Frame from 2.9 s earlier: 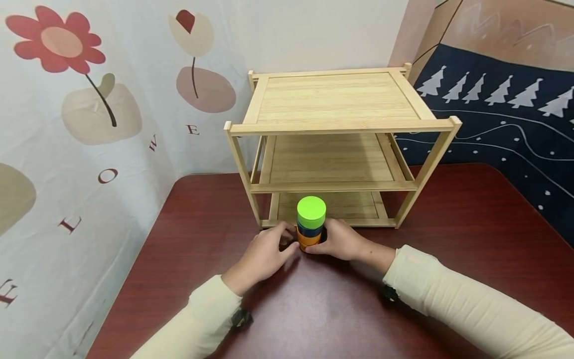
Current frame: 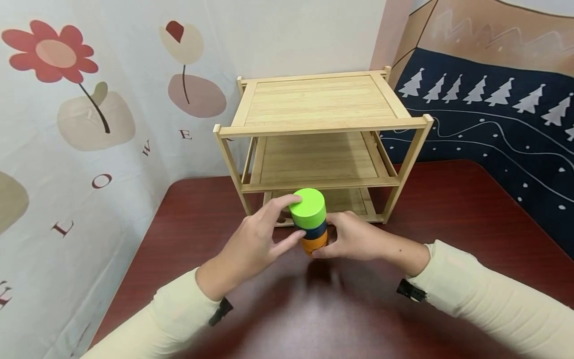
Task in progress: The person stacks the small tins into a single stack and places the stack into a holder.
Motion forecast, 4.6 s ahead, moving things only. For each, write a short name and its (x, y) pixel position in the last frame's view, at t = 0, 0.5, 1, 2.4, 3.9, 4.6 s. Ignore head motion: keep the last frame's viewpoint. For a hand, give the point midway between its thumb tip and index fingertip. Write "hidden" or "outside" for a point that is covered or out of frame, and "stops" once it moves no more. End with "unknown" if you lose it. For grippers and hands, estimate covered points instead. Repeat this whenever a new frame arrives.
stack of green, blue and orange tins: (311, 222) (311, 214) (314, 202) (319, 175) (313, 138) (314, 109)
left hand: (293, 219) (293, 206) (295, 192) (302, 159) (298, 117) (297, 90)
right hand: (305, 244) (307, 237) (307, 226) (309, 202) (304, 173) (302, 148)

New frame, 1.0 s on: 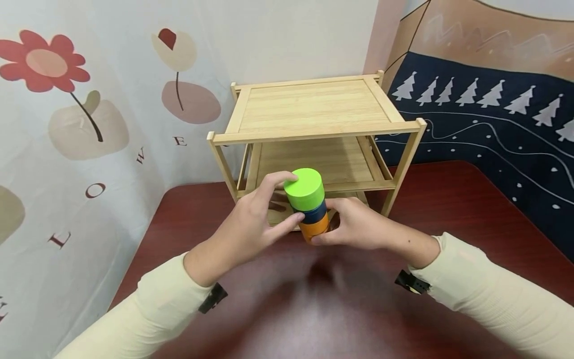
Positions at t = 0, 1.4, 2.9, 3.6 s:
stack of green, blue and orange tins: (309, 207) (314, 181) (307, 143) (307, 115)
left hand: (291, 198) (296, 165) (291, 123) (289, 96)
right hand: (303, 231) (305, 207) (299, 178) (296, 154)

